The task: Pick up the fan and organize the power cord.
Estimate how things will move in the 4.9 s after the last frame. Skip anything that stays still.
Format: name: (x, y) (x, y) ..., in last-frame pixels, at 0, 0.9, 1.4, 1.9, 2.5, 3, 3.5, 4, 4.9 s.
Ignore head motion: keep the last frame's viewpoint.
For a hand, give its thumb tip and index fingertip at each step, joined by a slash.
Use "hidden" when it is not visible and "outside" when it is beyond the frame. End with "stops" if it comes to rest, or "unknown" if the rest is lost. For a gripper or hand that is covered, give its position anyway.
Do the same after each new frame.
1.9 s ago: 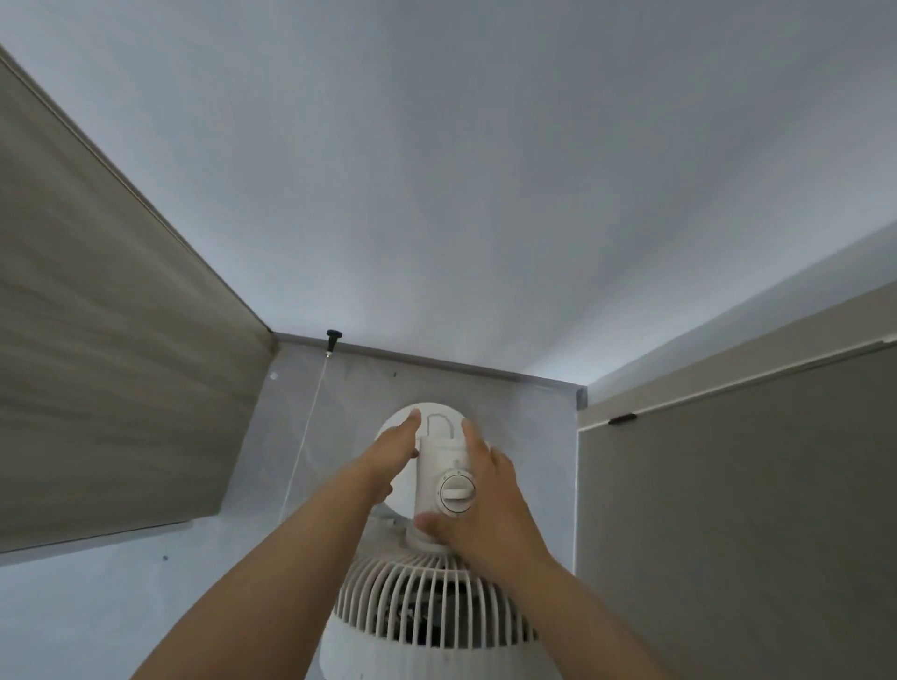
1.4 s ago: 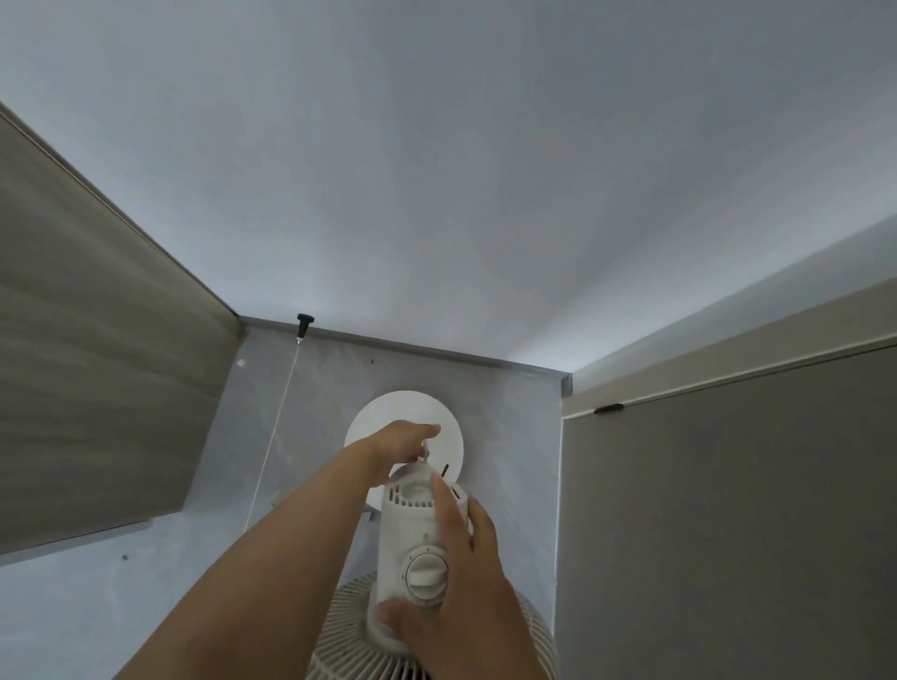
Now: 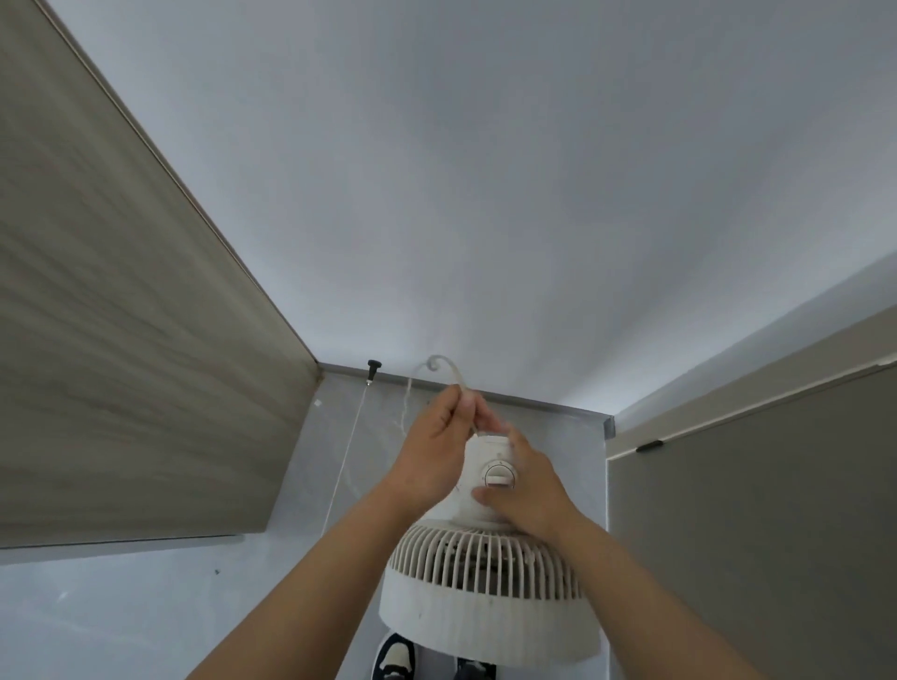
white pedestal fan: (488, 547) (500, 595) stops
white power cord: (446, 365) (500, 419) (501, 434) (544, 478) (624, 493) (577, 486) hidden (550, 379) hidden
left hand: (468, 393)/(490, 420) (511, 495)/(521, 482) (475, 327)/(529, 363) (564, 533)/(562, 630) (458, 283)/(594, 334) (706, 384)/(836, 591) (589, 521)/(649, 593) (510, 87)/(607, 149) (509, 163)/(623, 370)
right hand: (466, 491)/(498, 425) (516, 407)/(501, 416) (504, 513)/(482, 541) (511, 401)/(471, 434) (637, 425)/(560, 513) (616, 359)/(536, 371) (685, 120)/(734, 71) (567, 525)/(581, 518) unknown

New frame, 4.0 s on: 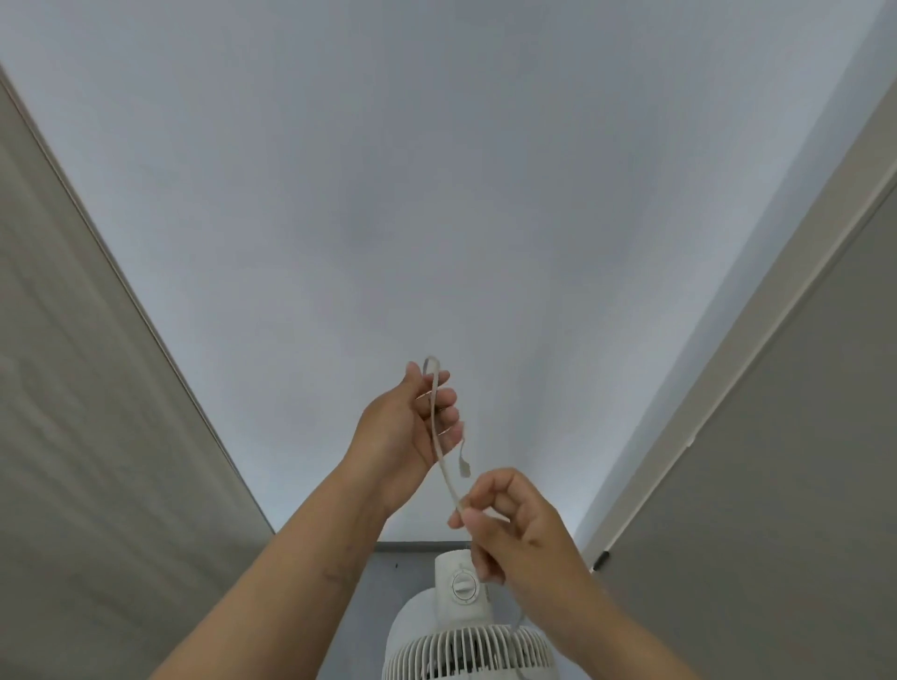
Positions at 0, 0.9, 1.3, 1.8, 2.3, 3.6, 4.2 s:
white power cord: (440, 449) (476, 467) (460, 490) (458, 522) (431, 472) (436, 460) (460, 441)
left hand: (419, 365)/(454, 377) (423, 386)/(475, 451) (447, 385)/(501, 444) (492, 450)/(471, 510) (409, 390)/(426, 447) (380, 387)/(410, 337) (435, 430)/(432, 452)
right hand: (465, 513)/(469, 509) (483, 373)/(467, 417) (460, 533)/(471, 558) (484, 469)/(448, 414) (513, 420)/(521, 457) (458, 452)/(470, 487) (462, 471)/(505, 485)

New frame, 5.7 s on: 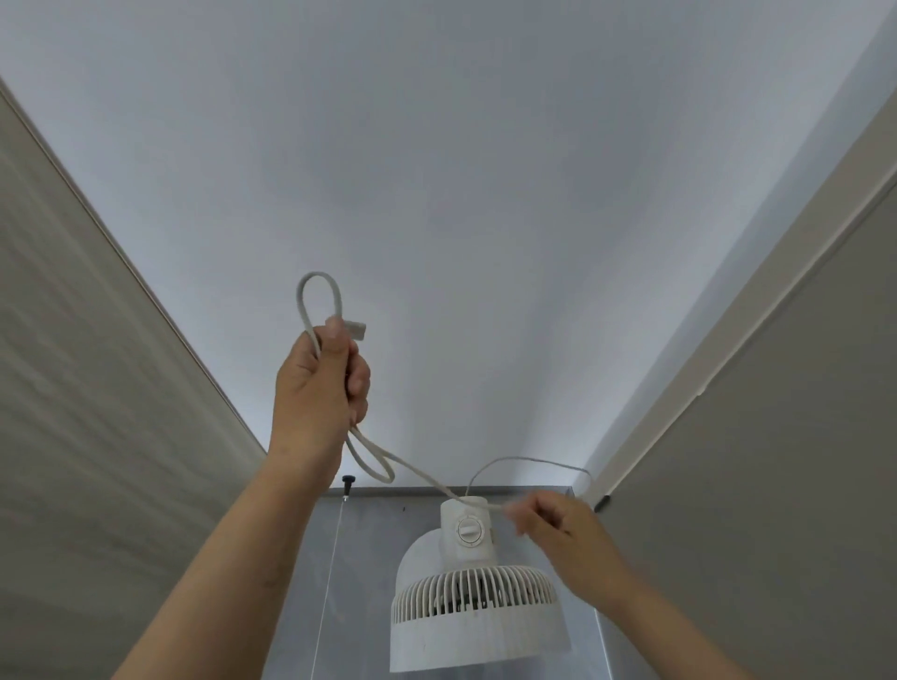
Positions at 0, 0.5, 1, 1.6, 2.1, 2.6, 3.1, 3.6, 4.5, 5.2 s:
white pedestal fan: (474, 586) (474, 586) (474, 586) (474, 586) (474, 586) (474, 586) (474, 586) (474, 586) (470, 598) (473, 607)
white power cord: (357, 435) (447, 381) (446, 389) (380, 406) (405, 439) (442, 452) (409, 435) (429, 462) (427, 533) (438, 560)
left hand: (331, 314)/(354, 349) (502, 422)/(455, 400) (463, 399)/(463, 403) (349, 339)/(378, 362) (431, 382)/(418, 401) (471, 500)/(454, 487) (430, 417)/(441, 426) (440, 422)/(454, 443) (438, 497)/(441, 516) (451, 506)/(464, 524)
right hand: (504, 504)/(522, 538) (467, 328)/(479, 390) (463, 350)/(501, 403) (505, 485)/(501, 521) (434, 508)/(453, 544) (460, 479)/(471, 472) (475, 438)/(471, 443) (447, 469)/(442, 492) (452, 516)/(499, 526) (456, 519)/(448, 523)

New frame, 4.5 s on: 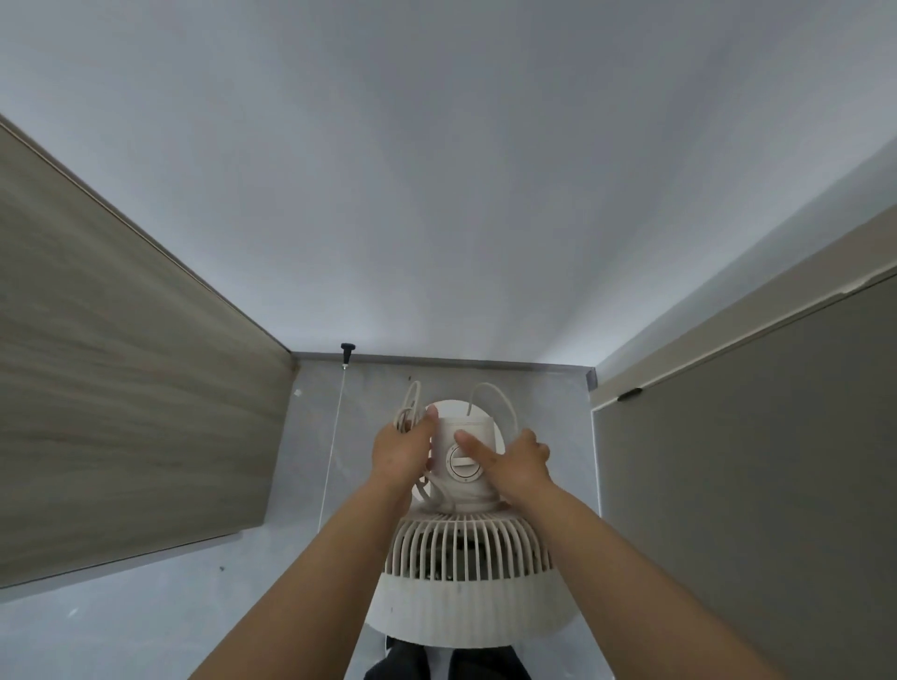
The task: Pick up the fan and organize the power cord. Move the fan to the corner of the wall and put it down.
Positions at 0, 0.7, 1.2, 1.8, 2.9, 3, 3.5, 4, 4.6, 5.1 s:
white pedestal fan: (467, 530) (471, 540) (452, 575) outside outside outside outside outside outside outside
white power cord: (418, 449) (431, 479) (397, 508) outside outside hidden hidden hidden hidden outside
left hand: (435, 406)/(437, 429) (452, 417)/(468, 435) (407, 435)/(437, 460) (83, 648)/(182, 630) unknown
right hand: (451, 432)/(513, 436) (457, 433)/(447, 433) (415, 450)/(407, 454) outside unknown

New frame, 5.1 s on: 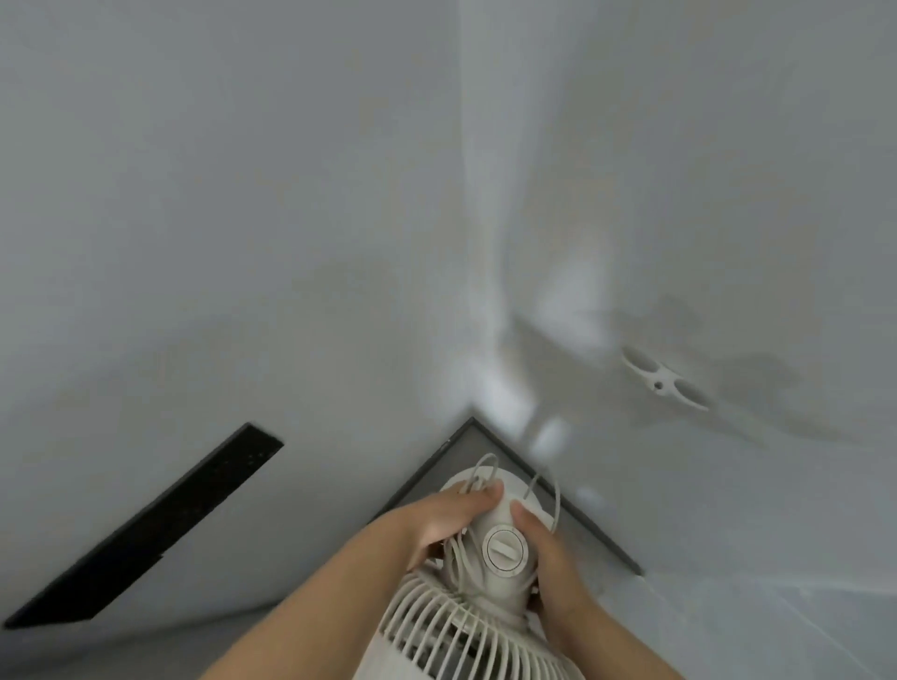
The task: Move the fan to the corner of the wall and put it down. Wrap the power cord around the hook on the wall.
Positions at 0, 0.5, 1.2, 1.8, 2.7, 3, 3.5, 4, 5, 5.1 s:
white pedestal fan: (484, 596) (481, 597) (482, 591) (486, 565) stops
white power cord: (465, 533) (484, 518) (495, 513) (502, 486) (525, 479) (543, 458) (568, 471) (601, 459) (583, 442) (576, 432)
left hand: (509, 483)/(495, 494) (531, 490)/(520, 511) (536, 488)/(530, 497) (518, 432)/(519, 435) (519, 457)/(494, 455) (528, 451)/(525, 463) (586, 429)/(587, 451) (599, 427)/(588, 452) (606, 377)/(602, 402) (601, 378)/(605, 390)
right hand: (509, 507)/(487, 507) (522, 506)/(509, 500) (528, 518)/(521, 506) (588, 516)/(573, 513) (604, 447)/(579, 446) (613, 427)/(591, 446) (600, 404)/(582, 432) (648, 459)/(654, 492) (646, 406)/(639, 431) (650, 379)/(641, 402)

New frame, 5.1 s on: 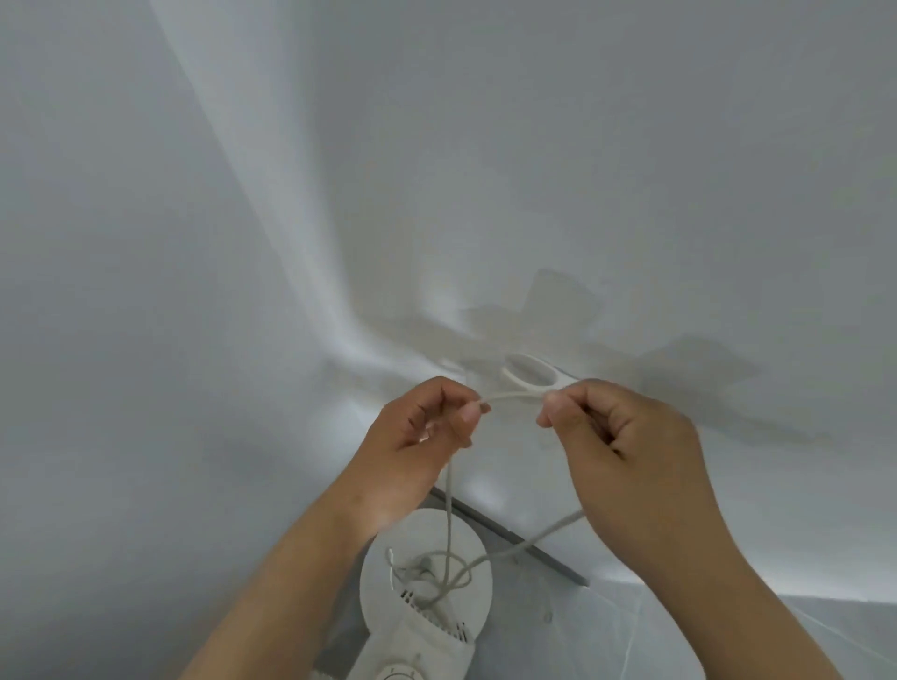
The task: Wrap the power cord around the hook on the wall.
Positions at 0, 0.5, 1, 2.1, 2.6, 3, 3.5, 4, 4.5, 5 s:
white power cord: (455, 505) (449, 504) (495, 479) (485, 505) (476, 490) (430, 449) (493, 423) (473, 366) (514, 430) (507, 495)
left hand: (481, 406)/(490, 422) (485, 361)/(494, 371) (531, 392)/(551, 381) (513, 451)/(529, 469) (455, 384)/(454, 399) (444, 351)/(449, 344) (484, 353)/(499, 336) (459, 393)/(482, 344) (493, 388)/(517, 338) (512, 396)/(490, 356)
right hand: (546, 398)/(541, 439) (549, 366)/(550, 399) (620, 415)/(613, 431) (535, 462)/(473, 518) (524, 589)/(508, 635) (476, 488)/(472, 479) (455, 443)/(457, 406) (425, 435)/(408, 458) (657, 414)/(616, 426) (676, 492)/(641, 502)

